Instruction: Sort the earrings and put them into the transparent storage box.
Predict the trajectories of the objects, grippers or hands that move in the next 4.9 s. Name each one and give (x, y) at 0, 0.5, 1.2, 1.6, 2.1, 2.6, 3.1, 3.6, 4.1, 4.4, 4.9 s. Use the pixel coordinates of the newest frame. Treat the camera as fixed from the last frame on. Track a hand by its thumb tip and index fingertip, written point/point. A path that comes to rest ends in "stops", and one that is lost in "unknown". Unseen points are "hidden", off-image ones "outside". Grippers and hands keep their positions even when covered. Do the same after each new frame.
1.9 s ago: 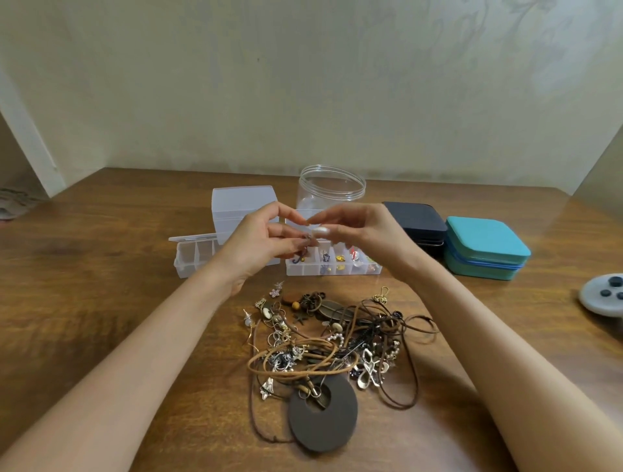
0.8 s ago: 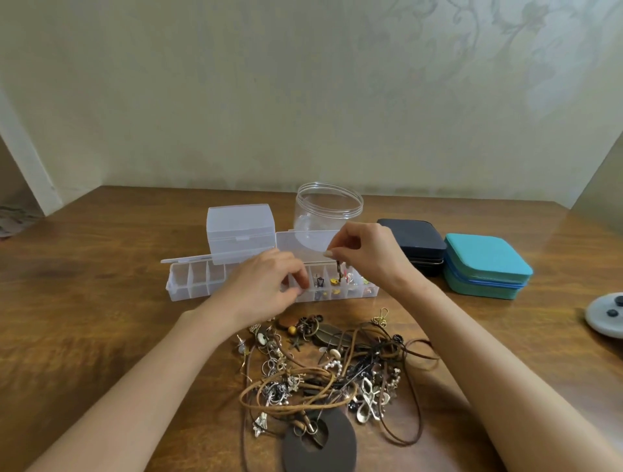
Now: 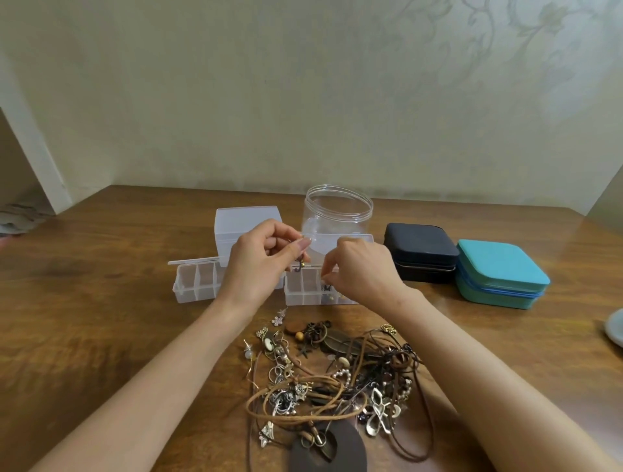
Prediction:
dark chain-link earring: (302, 261) (302, 263) (305, 264) (306, 261) (314, 274) (309, 274) (304, 275) (316, 281) (326, 284) stops
dark chain-link earring: (327, 285) (333, 267) hidden hidden hidden (325, 264) (330, 277) (322, 284) stops
pinkish flower earring: (278, 319) (278, 319) (278, 319) (278, 319) (278, 319) (278, 319) (278, 319) (278, 319) (278, 319) (278, 319) (283, 276)
pale flower earring: hidden hidden hidden hidden (304, 314) (304, 314) (304, 314) (304, 314) (304, 314) (304, 314) (290, 312)
left hand: (308, 240)/(304, 239) (303, 248)/(309, 244) (306, 247)/(306, 252) (301, 242)/(304, 247) (316, 256)/(315, 259) (314, 261)/(321, 254) (311, 255)/(305, 255) (313, 251)/(304, 247) (303, 310)/(284, 299) (298, 307)/(284, 303) (294, 265)/(284, 266)
right hand: (321, 265)/(319, 267) (328, 243)/(332, 248) (323, 270)/(323, 270) (324, 260)/(329, 262) (316, 257)/(314, 238) (328, 245)/(328, 245) (333, 258)/(332, 257) (316, 267)/(311, 255) (326, 271)/(324, 265) (320, 268)/(317, 256) (292, 299)/(290, 296)

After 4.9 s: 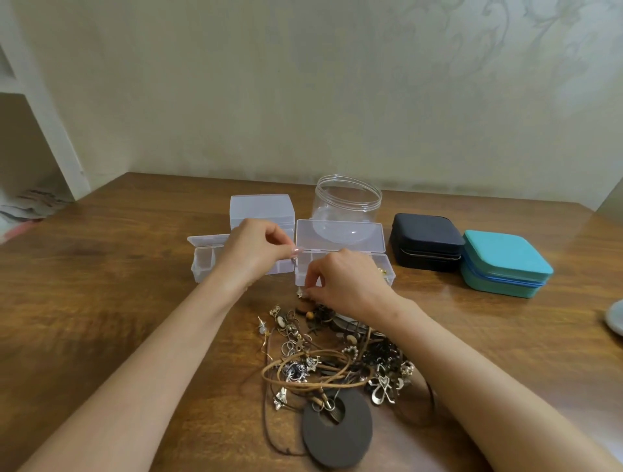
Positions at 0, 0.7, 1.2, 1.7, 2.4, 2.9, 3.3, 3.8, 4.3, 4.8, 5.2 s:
pinkish flower earring: (295, 259) (323, 254) (320, 273) stops
pale flower earring: (301, 293) (333, 296) (332, 297) (324, 261) (317, 269) stops
gold dangling chain earring: hidden hidden hidden hidden (278, 315) (284, 287) (295, 269) (303, 258) (303, 258) (317, 268) (313, 261)
left hand: (305, 249)/(296, 250) (332, 235)/(320, 240) (325, 236)/(316, 240) (311, 242)/(306, 243) (288, 309)/(288, 304) (294, 276)/(288, 273) (303, 249)/(300, 248) (313, 239)/(311, 243) (307, 231)/(305, 241) (317, 241)/(315, 237) (304, 221)/(305, 218)
right hand: (303, 281)/(301, 279) (350, 265)/(351, 267) (330, 291)/(325, 287) (324, 253)/(328, 251) (402, 298)/(398, 293) (382, 311)/(382, 305) (378, 307)/(378, 303) (307, 308)/(304, 275) (319, 286)/(327, 279) (308, 291)/(306, 259) (317, 285)/(326, 283)

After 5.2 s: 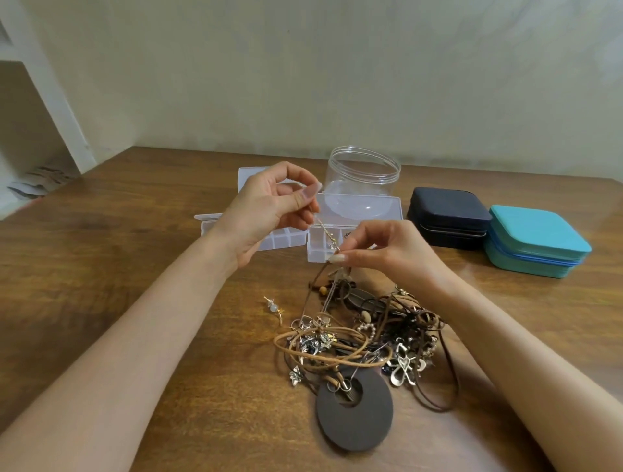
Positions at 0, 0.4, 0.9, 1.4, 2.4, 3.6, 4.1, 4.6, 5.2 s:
gold dangling chain earring: (328, 235) (337, 243) (339, 230) (339, 231) (343, 219) (336, 210) (328, 219) (348, 224) (347, 225)
gold dangling chain earring: (401, 292) (401, 292) (401, 292) (401, 292) (401, 292) (399, 285) (387, 238) (393, 242) hidden
left hand: (319, 191)/(320, 188) (333, 257)/(333, 258) (328, 230)/(331, 233) (334, 227)/(336, 231) (339, 217)/(344, 196) (337, 190)/(346, 187) (338, 194)/(345, 192) (347, 213)/(350, 204) (353, 206)/(355, 198)
right hand: (332, 260)/(341, 259) (339, 246)/(347, 248) (341, 233)/(346, 237) (339, 235)/(344, 240) (354, 240)/(348, 219) (390, 275)/(396, 271) (385, 244)/(374, 222) (375, 224)/(367, 230) (346, 250)/(334, 235)

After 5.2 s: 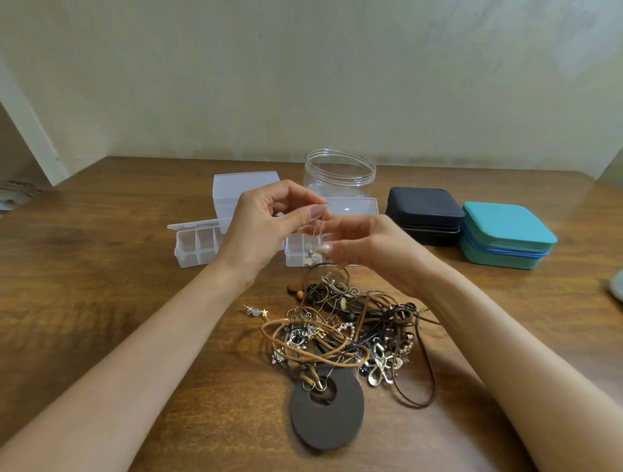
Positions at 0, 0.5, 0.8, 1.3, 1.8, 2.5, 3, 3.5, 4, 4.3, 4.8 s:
gold dangling chain earring: (319, 229) (320, 219) (315, 208) (316, 212) (314, 215) (323, 227) (324, 214) (320, 218) (321, 201) (327, 203) (325, 207)
gold dangling chain earring: hidden hidden hidden (330, 227) (332, 229) (330, 225) (330, 208) (335, 200) (339, 193) (335, 198) (333, 196)
left hand: (325, 210)/(326, 202) (314, 200)/(316, 195) (309, 196)/(311, 194) (312, 210)/(313, 204) (314, 210)/(314, 203) (326, 220)/(326, 211) (319, 210)/(319, 202) (325, 216)/(325, 209) (315, 199)/(311, 191) (323, 203)/(325, 195) (323, 202)/(322, 192)
right hand: (321, 253)/(309, 239) (322, 239)/(318, 236) (331, 224)/(326, 223) (330, 220)/(330, 219) (340, 216)/(345, 211) (327, 223)/(341, 203) (333, 213)/(338, 213) (327, 220)/(326, 231) (343, 201)/(338, 205) (331, 205)/(331, 209) (332, 204)/(330, 203)

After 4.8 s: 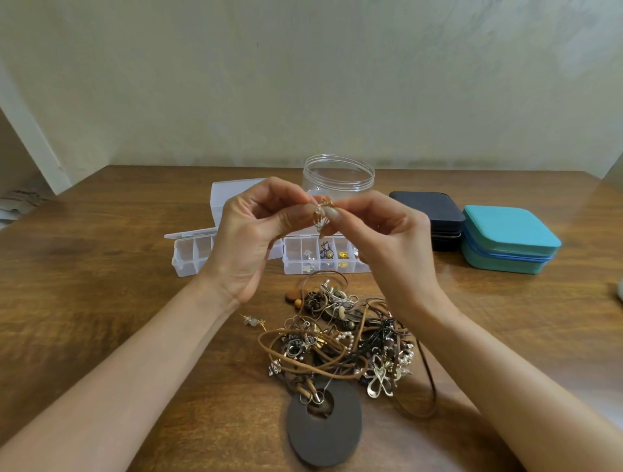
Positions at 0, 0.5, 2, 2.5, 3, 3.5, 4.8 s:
gold dangling chain earring: (319, 216) (319, 216) (319, 218) (319, 219) (320, 221) (307, 206) (292, 254)
gold dangling chain earring: (326, 205) (325, 206) (325, 210) (324, 211) (324, 220) (309, 208) (294, 255)
left hand: (317, 211)/(316, 202) (316, 211)/(316, 200) (316, 215)/(321, 212) (314, 214)/(321, 212) (316, 217)/(317, 215) (306, 206)/(303, 200) (272, 202)/(271, 195)
right hand: (327, 213)/(325, 211) (325, 216)/(323, 212) (328, 215)/(325, 208) (327, 219)/(325, 214) (327, 226)/(326, 225) (354, 215)/(346, 199) (320, 228)/(295, 213)

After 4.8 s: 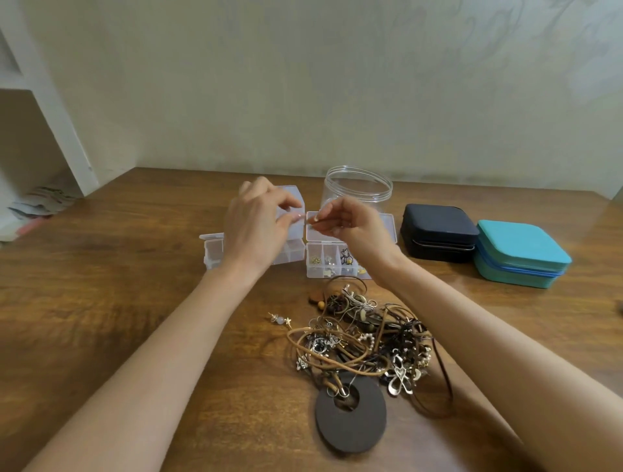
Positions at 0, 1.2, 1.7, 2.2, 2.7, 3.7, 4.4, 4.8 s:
bead and gold star earring: (279, 320) (279, 320) (296, 310) (301, 287) (305, 280) hidden hidden (335, 266)
tangle of cord necklaces and jewelry: (360, 353) (360, 353) (360, 353) (360, 353) (381, 333) (364, 358) (338, 367) (338, 367)
left hand: (299, 209)/(297, 203) (277, 340)/(271, 317) (292, 310)/(288, 307) (297, 283)/(290, 280) (306, 275)/(311, 264) (355, 341)/(351, 301) (319, 321)/(334, 291) (336, 262)/(344, 259)
right hand: (342, 236)/(320, 220) (352, 249)/(344, 246) (356, 303)/(353, 295) (327, 342)/(314, 317) (398, 299)/(387, 285) (373, 307)/(361, 293) (408, 331)/(398, 325) (428, 388)/(418, 363)

